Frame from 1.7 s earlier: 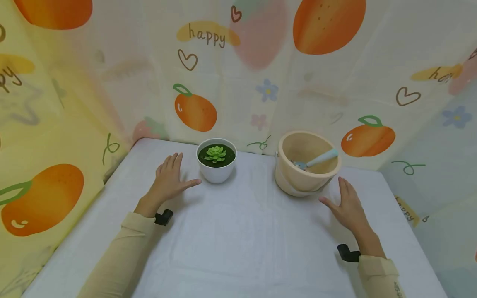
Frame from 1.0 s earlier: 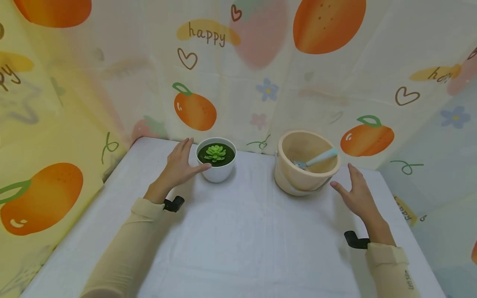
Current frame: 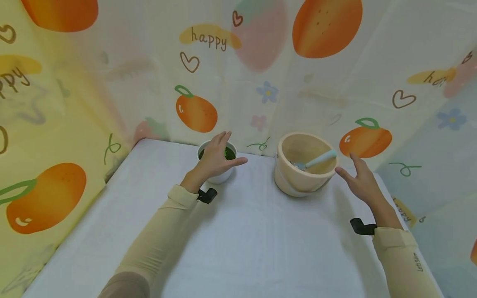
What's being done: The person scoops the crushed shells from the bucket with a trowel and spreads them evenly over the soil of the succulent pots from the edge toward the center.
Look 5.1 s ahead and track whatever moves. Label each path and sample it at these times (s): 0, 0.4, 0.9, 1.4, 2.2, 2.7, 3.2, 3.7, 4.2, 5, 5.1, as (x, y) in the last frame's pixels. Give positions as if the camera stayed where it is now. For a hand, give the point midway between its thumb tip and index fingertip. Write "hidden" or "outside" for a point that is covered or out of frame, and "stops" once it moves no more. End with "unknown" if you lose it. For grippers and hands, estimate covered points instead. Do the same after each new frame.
left hand: (233, 146) (245, 146) (259, 148) (268, 150) (282, 154) stops

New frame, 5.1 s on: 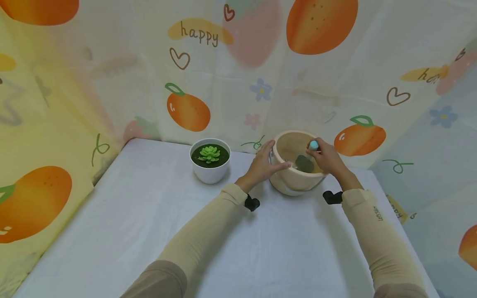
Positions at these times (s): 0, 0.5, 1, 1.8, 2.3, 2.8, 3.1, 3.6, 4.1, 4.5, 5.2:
light blue trowel: (309, 156) (309, 156) (304, 153) (302, 154) (301, 153) (302, 152) (302, 153) (303, 152) (307, 149) (313, 148) (322, 150)
scoop of white crushed shells: hidden hidden hidden hidden hidden hidden hidden (287, 160) (287, 155) (289, 151) (298, 149)
right hand: (303, 148) (306, 146) (301, 143) (299, 143) (299, 143) (301, 142) (301, 142) (310, 138) (318, 136) (328, 136) (342, 140)

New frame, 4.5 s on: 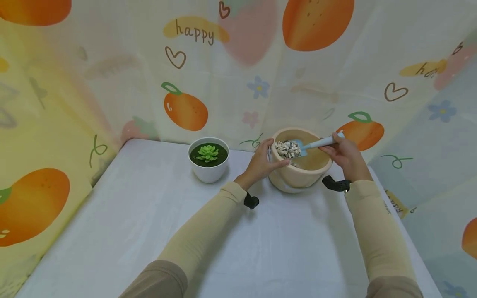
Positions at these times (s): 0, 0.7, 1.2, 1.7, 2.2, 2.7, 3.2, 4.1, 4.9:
light blue trowel: (312, 145) (321, 147) (322, 149) (323, 148) (323, 147) (322, 145) (320, 144) (302, 139) (281, 139)
scoop of white crushed shells: (288, 149) (297, 146) (298, 149) (298, 148) (298, 147) (297, 146) (294, 144) (276, 140) (257, 142)
left hand: (276, 150) (276, 150) (274, 150) (274, 151) (274, 151) (272, 152) (268, 152) (248, 147) (225, 145)
right hand: (326, 133) (340, 137) (342, 140) (343, 138) (344, 137) (342, 136) (339, 133) (322, 129) (300, 129)

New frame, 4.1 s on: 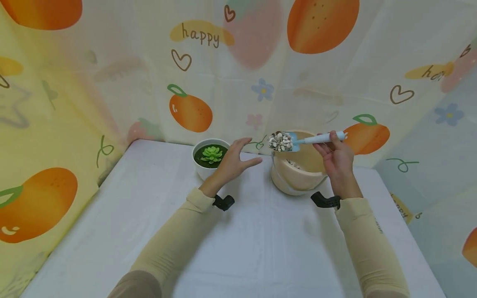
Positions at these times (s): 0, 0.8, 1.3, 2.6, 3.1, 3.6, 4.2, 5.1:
light blue trowel: (306, 141) (285, 141) (277, 141) (246, 136) (236, 139) (235, 138) (232, 140) (230, 140)
scoop of white crushed shells: (280, 142) (261, 143) (252, 144) (223, 141) (215, 146) (215, 149) (213, 150) (211, 152)
left hand: (252, 148) (229, 146) (220, 146) (199, 152) stops
right hand: (326, 131) (304, 131) (295, 130) (263, 124) (252, 124) (247, 123) (243, 124) (240, 122)

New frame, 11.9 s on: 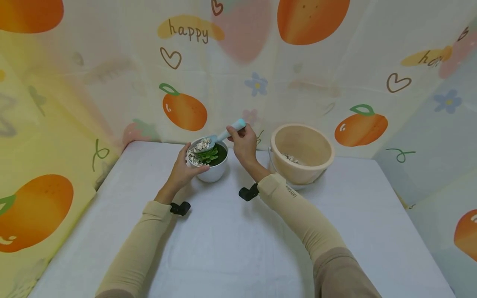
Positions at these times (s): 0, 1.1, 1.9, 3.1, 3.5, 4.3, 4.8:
right hand: (225, 128) (220, 128) stops

